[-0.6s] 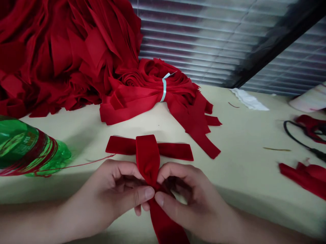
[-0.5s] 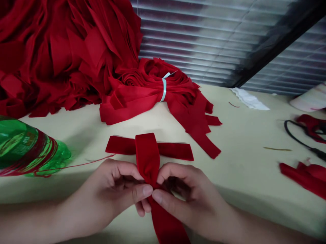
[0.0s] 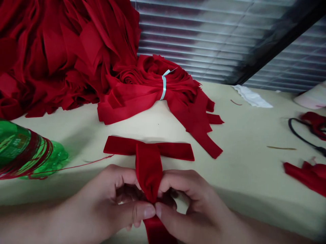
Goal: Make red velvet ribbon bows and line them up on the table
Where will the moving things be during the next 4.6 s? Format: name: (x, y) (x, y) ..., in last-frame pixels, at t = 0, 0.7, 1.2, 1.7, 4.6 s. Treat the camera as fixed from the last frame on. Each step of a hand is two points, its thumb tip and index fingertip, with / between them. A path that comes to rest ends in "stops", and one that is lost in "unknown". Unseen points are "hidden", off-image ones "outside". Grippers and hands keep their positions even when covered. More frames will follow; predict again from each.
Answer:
red velvet bow piece: (152, 201) (154, 207) (153, 200) (155, 213) (145, 170)
left hand: (161, 212)/(166, 210) (157, 215)/(159, 209) (156, 207)/(157, 215) (151, 232)/(159, 227) (118, 226)/(111, 171)
right hand: (159, 206)/(160, 212) (160, 211)/(162, 212) (154, 206)/(141, 230) (154, 219)/(147, 236) unknown

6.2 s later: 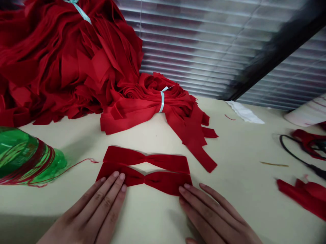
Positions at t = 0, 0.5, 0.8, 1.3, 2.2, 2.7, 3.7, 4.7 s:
red velvet bow piece: (145, 179) (144, 179) (144, 179) (142, 183) (150, 159) (149, 150) stops
red velvet bow piece: (146, 159) (146, 159) (146, 159) (146, 159) (151, 158) (149, 151) stops
right hand: (188, 230)/(178, 204) (189, 224)/(178, 204) (191, 221)/(180, 207) (177, 201)/(168, 194) (160, 163)/(156, 158) (157, 153)/(157, 154) (175, 148)/(170, 142) (179, 150)/(181, 151)

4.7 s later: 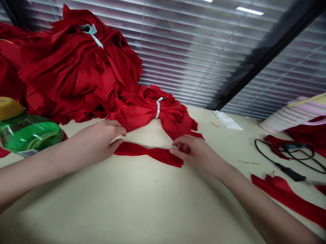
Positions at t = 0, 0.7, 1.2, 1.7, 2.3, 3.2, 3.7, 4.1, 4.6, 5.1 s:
red velvet bow piece: (148, 151) (147, 151) (148, 158) (184, 181) outside hidden hidden hidden hidden hidden
red velvet bow piece: (148, 152) (146, 152) (147, 160) (180, 182) outside hidden hidden hidden hidden hidden
left hand: (122, 140)/(123, 142) (120, 149)/(127, 147) (121, 158)/(129, 155) (139, 168)/(144, 150) (146, 179)/(154, 168) (147, 179)/(153, 166) (149, 180)/(156, 167) (148, 176)/(155, 165) (143, 177)/(152, 164) (149, 179)/(156, 168)
right hand: (172, 149)/(174, 150) (158, 158)/(156, 155) (155, 165)/(158, 160) (193, 188)/(195, 192) outside outside outside outside outside unknown

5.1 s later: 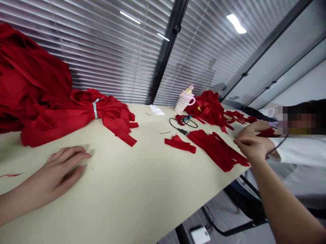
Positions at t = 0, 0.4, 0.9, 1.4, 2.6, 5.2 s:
red velvet bow piece: hidden hidden (222, 142) (237, 107) (165, 177) (165, 177)

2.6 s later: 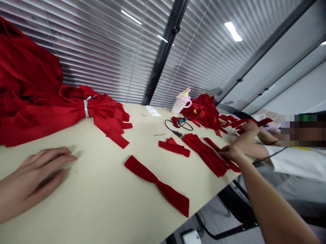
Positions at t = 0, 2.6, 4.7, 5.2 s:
red velvet bow piece: hidden (71, 235) (68, 228) outside
right hand: (220, 142)/(221, 140) (127, 241)/(120, 220) (124, 229)/(110, 219) (124, 214)/(121, 198)

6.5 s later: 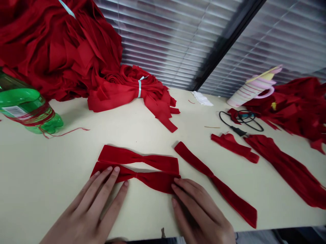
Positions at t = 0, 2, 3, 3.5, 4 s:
folded red ribbon strip: (234, 146) (225, 93) (170, 123) (148, 133) (181, 96)
short red thread scrap: hidden hidden (139, 118) (100, 135) (91, 134)
right hand: (179, 202)/(172, 188) (252, 82)/(244, 83) (166, 114)/(164, 106) (142, 121)/(132, 109) (178, 91)/(177, 82)

